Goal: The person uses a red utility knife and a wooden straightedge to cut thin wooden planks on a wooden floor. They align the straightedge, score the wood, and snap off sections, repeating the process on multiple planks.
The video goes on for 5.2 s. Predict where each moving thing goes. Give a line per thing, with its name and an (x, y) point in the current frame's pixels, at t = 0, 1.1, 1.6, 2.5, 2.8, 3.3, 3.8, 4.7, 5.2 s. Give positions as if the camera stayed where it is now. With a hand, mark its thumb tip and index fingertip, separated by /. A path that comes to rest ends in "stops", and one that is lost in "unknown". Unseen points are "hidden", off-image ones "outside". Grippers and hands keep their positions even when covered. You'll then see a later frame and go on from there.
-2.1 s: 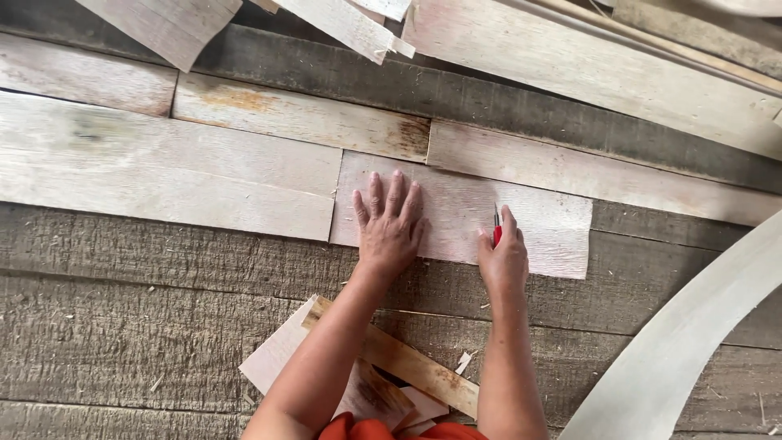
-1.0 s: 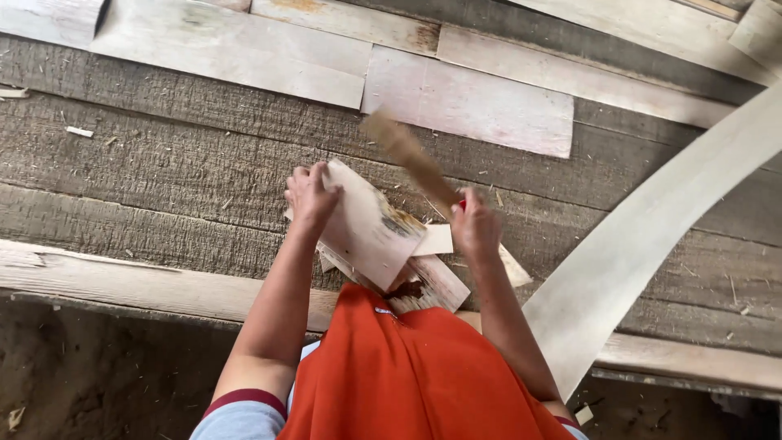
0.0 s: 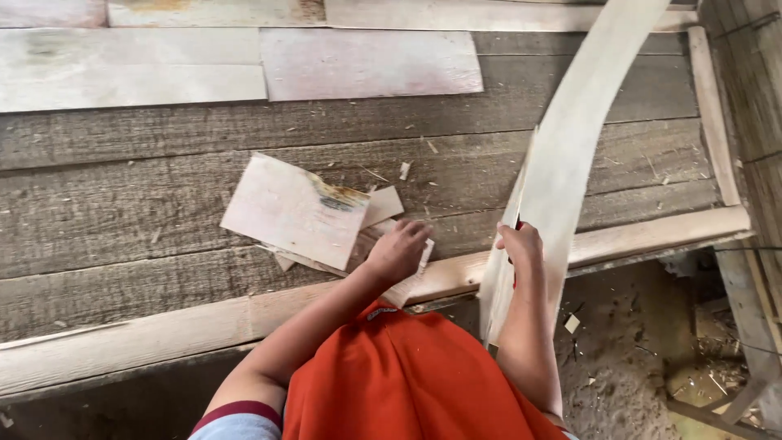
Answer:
red utility knife: (518, 227) (660, 233) (648, 178) (691, 137) (647, 162) (650, 156) (637, 161) (623, 159) (649, 171)
wooden straightedge: (516, 226) (667, 236) (652, 185) (700, 131) (653, 160) (657, 157) (642, 161) (627, 158) (646, 154)
long pale veneer strip with a splintered end: (566, 141) (566, 141) (576, 136) (539, 152) (566, 154) (617, 151) (618, 145) (633, 140) (623, 147)
left hand: (425, 246)/(431, 233) (577, 229)/(566, 215) (605, 169)/(585, 152) (579, 158)/(551, 174) (594, 165)/(585, 178) (619, 185)/(603, 153) (610, 186)/(605, 149) (602, 162)/(604, 140) (590, 167)/(584, 142)
right hand: (499, 228)/(505, 236) (653, 238)/(654, 236) (649, 189)/(649, 181) (686, 140)/(684, 134) (638, 169)/(643, 153) (637, 157)/(643, 156) (626, 162)/(634, 156) (608, 166)/(623, 149) (625, 157)/(642, 141)

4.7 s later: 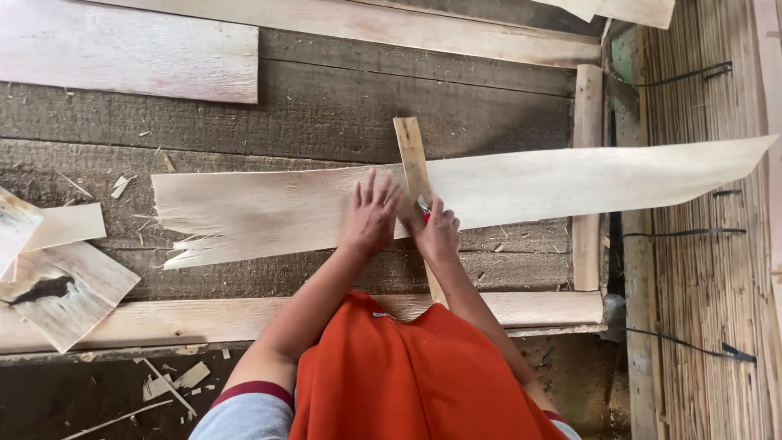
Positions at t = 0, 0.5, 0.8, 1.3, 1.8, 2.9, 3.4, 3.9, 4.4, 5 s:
red utility knife: (426, 216) (450, 238) (464, 235) (475, 240) (473, 236) (456, 252) (473, 224) (482, 217) (470, 207) (465, 196)
wooden straightedge: (423, 218) (441, 219) (456, 217) (467, 222) (465, 213) (441, 202) (443, 196) stops
long pale veneer strip with a splintered end: (455, 196) (443, 200) (423, 202) (412, 220) (367, 214) (366, 191) stops
left hand: (395, 216)/(400, 190) (379, 219)/(381, 188) (408, 223)/(413, 188) (409, 188)/(396, 182) (379, 176)/(376, 178) (439, 207)/(440, 172) (445, 211)/(447, 173) (446, 213)/(447, 174) (441, 216)/(446, 174) (439, 213)/(444, 174)
right hand: (404, 223)/(433, 204) (421, 216)/(455, 199) (438, 211)/(470, 197) (448, 218)/(478, 205) (444, 213)/(477, 199) (427, 237)/(455, 211) (458, 220)/(467, 205) (480, 196)/(478, 202) (469, 186)/(467, 186) (453, 174)/(454, 177)

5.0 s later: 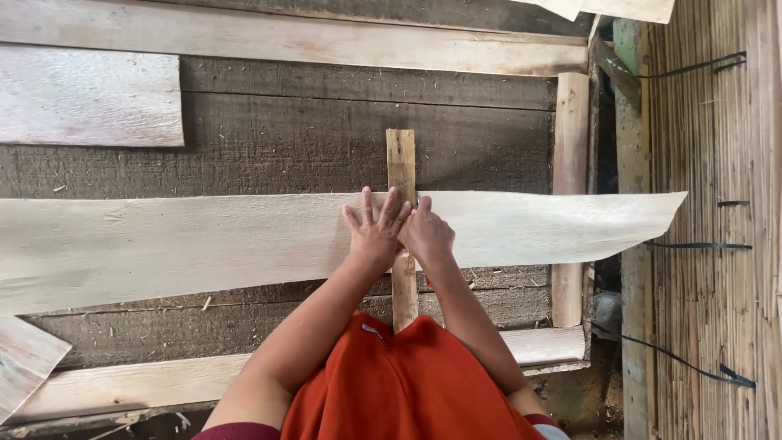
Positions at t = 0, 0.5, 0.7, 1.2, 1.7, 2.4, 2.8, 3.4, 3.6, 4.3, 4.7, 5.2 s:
red utility knife: (425, 238) (428, 286) (430, 313) (438, 288) (428, 243) (432, 302) (446, 338) (428, 243) (427, 247) (434, 328) (439, 275) (441, 266)
long pale veneer strip with a splintered end: (312, 236) (312, 236) (312, 236) (312, 236) (312, 236) (312, 236) (312, 236) (312, 236) (312, 236) (312, 236) (312, 236) (192, 252)
left hand: (401, 252)/(406, 208) (403, 256)/(407, 209) (407, 255)/(406, 208) (405, 271)/(407, 211) (403, 268)/(406, 209) (403, 269)/(407, 211) (406, 274)/(407, 211) (404, 270)/(407, 210) (402, 269)/(405, 210) (405, 270)/(406, 209) (405, 273)/(407, 212) (401, 256)/(393, 203)
right hand: (410, 215)/(414, 216) (416, 266)/(418, 260) (420, 290)/(420, 283) (429, 258)/(431, 260) (413, 212)/(419, 214) (418, 277)/(421, 273) (425, 299)/(430, 299) (411, 211)/(420, 213) (408, 220)/(415, 220) (421, 302)/(424, 295) (424, 280)/(439, 255) (426, 264)/(437, 251)

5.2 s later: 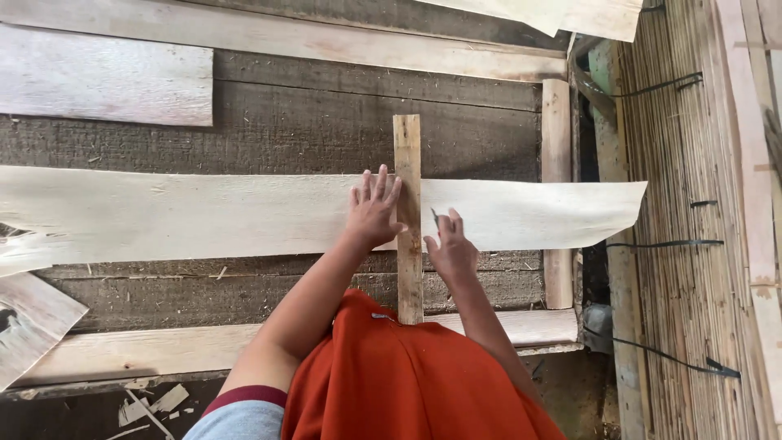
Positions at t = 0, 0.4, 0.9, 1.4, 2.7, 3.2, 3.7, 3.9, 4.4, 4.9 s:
red utility knife: (444, 240) (430, 204) (414, 247) (454, 228) (400, 231) (422, 208) (338, 172) (336, 173) (341, 171) (336, 179)
wooden straightedge: (408, 220) (401, 215) (397, 219) (435, 194) (447, 200) stops
long pale veneer strip with a splintered end: (214, 216) (202, 222) (207, 220) (235, 216) (160, 147) (252, 172) (267, 180) (269, 178) stops
pale veneer offcut with a pointed end: (532, 215) (531, 213) (545, 229) (551, 225) stops
left hand: (406, 231)/(399, 182) (372, 226)/(370, 191) (372, 246)/(365, 198) (349, 255)/(364, 208) (37, 200)/(58, 188) (235, 221)/(231, 243) (255, 161)/(234, 129) (268, 162)/(251, 134) (270, 171)/(251, 137) (285, 177)/(270, 147)
right hand: (429, 238)/(439, 226) (421, 200)/(427, 184) (393, 243)/(406, 234) (421, 216)/(435, 215) (390, 189)/(393, 194) (415, 211)/(425, 204) (335, 176)/(333, 154) (327, 180)/(330, 161) (330, 176)/(331, 149) (336, 184)/(338, 171)

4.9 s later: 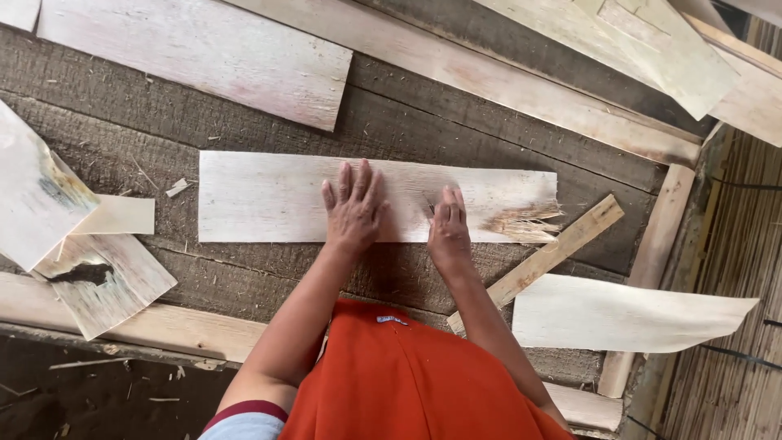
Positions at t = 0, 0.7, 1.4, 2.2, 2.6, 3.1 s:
red utility knife: (434, 218) (357, 183) (436, 265) hidden hidden (505, 288)
left hand: (387, 203)/(381, 170) (364, 220)/(338, 166) (366, 214)/(340, 163) (404, 206)/(385, 168) (404, 207)/(390, 168) (432, 203)/(436, 166)
right hand: (432, 222)/(438, 210) (356, 187)/(360, 180) (430, 262)/(433, 264) (440, 226)/(436, 223) (483, 275)/(495, 275) (484, 284)/(517, 284)

